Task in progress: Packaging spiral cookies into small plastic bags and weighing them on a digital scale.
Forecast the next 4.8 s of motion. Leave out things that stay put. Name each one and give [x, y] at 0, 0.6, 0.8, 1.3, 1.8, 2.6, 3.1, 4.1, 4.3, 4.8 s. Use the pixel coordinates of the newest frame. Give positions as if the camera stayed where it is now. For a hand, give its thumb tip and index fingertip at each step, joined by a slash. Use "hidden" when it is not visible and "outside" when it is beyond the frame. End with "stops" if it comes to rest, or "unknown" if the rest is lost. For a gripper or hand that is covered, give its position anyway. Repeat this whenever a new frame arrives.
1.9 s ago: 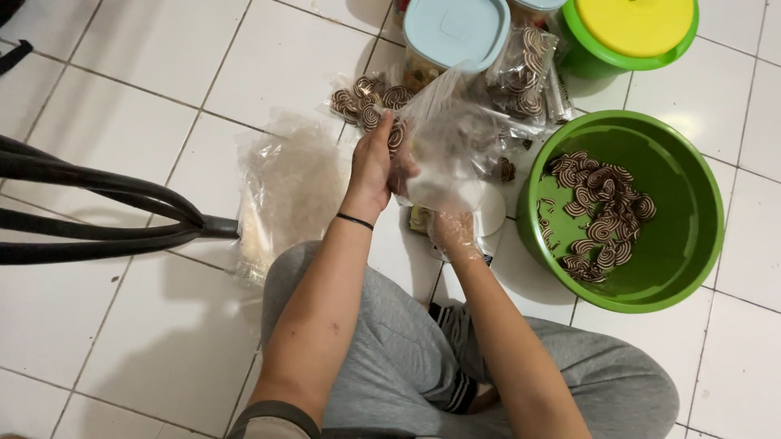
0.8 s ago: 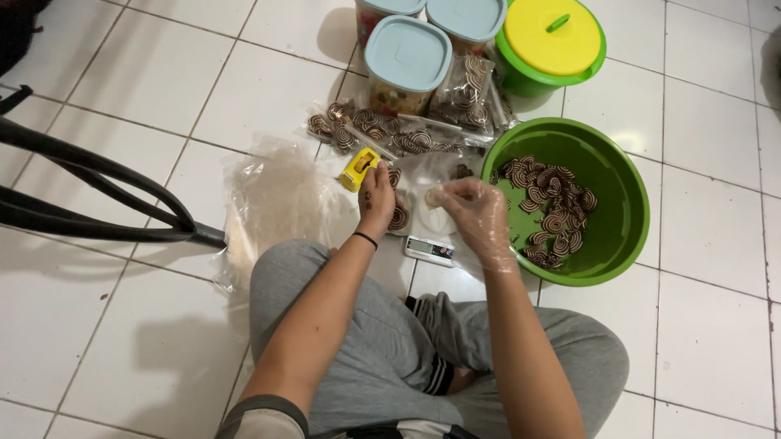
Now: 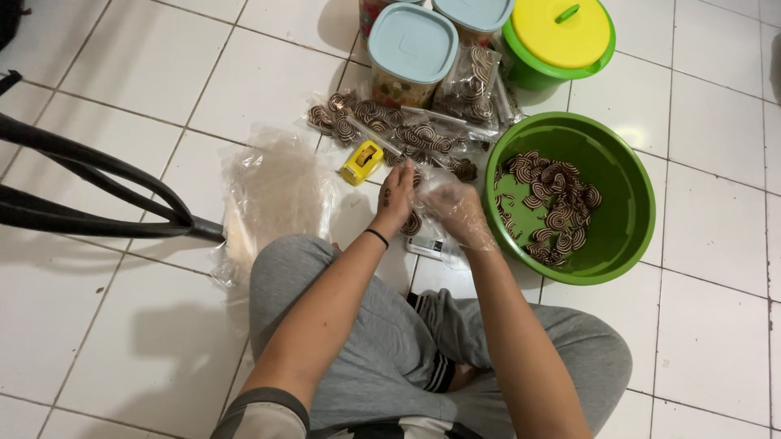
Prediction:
small pale yellow sachet: hidden hidden [438, 206] [433, 211] [428, 215] hidden hidden hidden hidden [406, 197]
left hand: [412, 162]/[416, 174] [429, 172]/[424, 188] [425, 171]/[425, 187] [436, 180]/[431, 193] [431, 170]/[431, 192] [433, 173]/[431, 195] [449, 187]/[431, 184] [416, 160]/[414, 189] [405, 160]/[406, 188] [383, 158]/[402, 185]
right hand: [414, 197]/[424, 194] [428, 194]/[437, 199] [448, 194]/[439, 200] [433, 199]/[439, 205] [437, 208]/[439, 212] [426, 221]/[423, 219] [443, 203]/[445, 211] [493, 205]/[496, 202] [484, 220]/[513, 187] [495, 245]/[515, 200]

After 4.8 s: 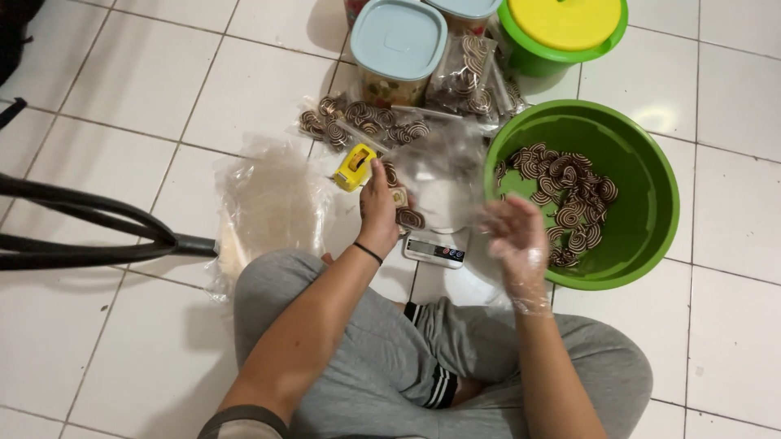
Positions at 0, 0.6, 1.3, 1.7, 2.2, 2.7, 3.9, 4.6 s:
clear plastic bag of spiral cookies: [430, 189] [478, 232] [472, 214] [469, 225] [457, 225] [462, 229] [469, 221] [461, 236]
small pale yellow sachet: [398, 196] [472, 256] [456, 243] [457, 251] [452, 250] [456, 249] hidden hidden
left hand: [370, 158]/[393, 184] [466, 224]/[468, 228] [455, 204]/[458, 212] [454, 207]/[459, 212] [435, 190]/[434, 208] [444, 204]/[447, 204] [440, 217]/[442, 205] [445, 233]/[448, 234]
right hand: [487, 244]/[510, 193] [514, 217]/[513, 214] [476, 233]/[485, 227] [488, 222]/[491, 220] [485, 217]/[487, 218] [498, 215]/[498, 207] [507, 220]/[499, 216] [470, 236]/[476, 215]

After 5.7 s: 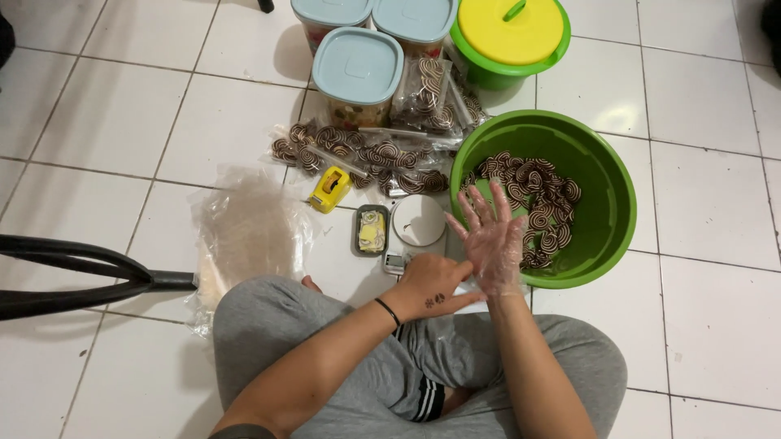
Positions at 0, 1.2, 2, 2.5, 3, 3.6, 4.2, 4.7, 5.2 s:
clear plastic bag of spiral cookies: hidden [428, 246] [443, 238] [438, 240] [442, 236] [436, 255] [439, 242] stops
left hand: [479, 295]/[456, 282] [411, 226]/[417, 220] [422, 223]/[428, 217] [415, 216]/[426, 211] [422, 227]/[431, 211] [430, 246]/[434, 251] [412, 226]/[424, 217] [408, 219]/[424, 215] [418, 237]/[424, 222]
right hand: [529, 213]/[493, 181] [452, 236]/[454, 233] [481, 228]/[481, 219] [484, 237]/[478, 224] [470, 238]/[473, 217] [446, 254]/[443, 247] [477, 240]/[469, 227] [470, 239]/[473, 225] [456, 249]/[463, 233]

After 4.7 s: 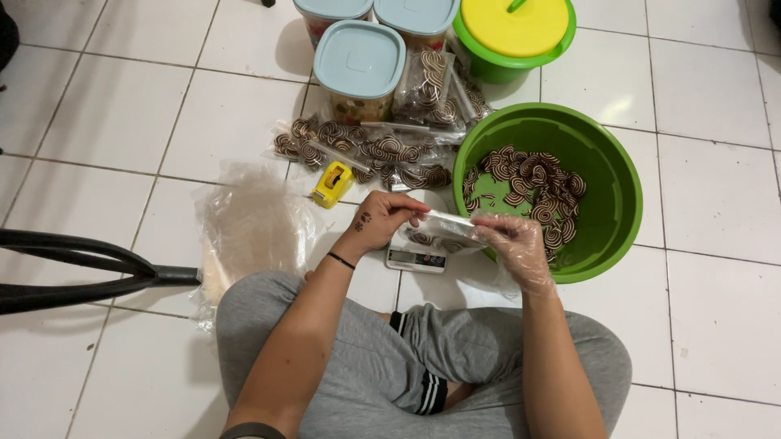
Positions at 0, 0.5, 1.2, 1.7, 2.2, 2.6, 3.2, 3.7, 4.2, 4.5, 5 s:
clear plastic bag of spiral cookies: [442, 233] [438, 236] [433, 246] [434, 241] [432, 240] [434, 242] [439, 241] [440, 238] [437, 252] [436, 252] [426, 251]
small pale yellow sachet: hidden hidden [426, 260] [428, 257] [427, 254] [429, 251] [436, 252] [437, 245] [434, 261] [434, 261] hidden
left hand: [411, 213]/[427, 209] [421, 231]/[427, 216] [425, 230]/[430, 226] [420, 219]/[428, 213] [413, 216]/[423, 210] [417, 219]/[424, 214] [418, 217]/[425, 210] [421, 222]/[426, 209] [424, 236]/[430, 232] stops
right hand: [474, 233]/[476, 219] [459, 243]/[466, 228] [453, 237]/[457, 233] [460, 230]/[462, 223] [461, 234]/[460, 222] [460, 241]/[458, 229] [469, 231]/[467, 220] [466, 235]/[469, 220] [462, 243]/[463, 235] [462, 242]/[460, 237] [446, 252]/[447, 245]

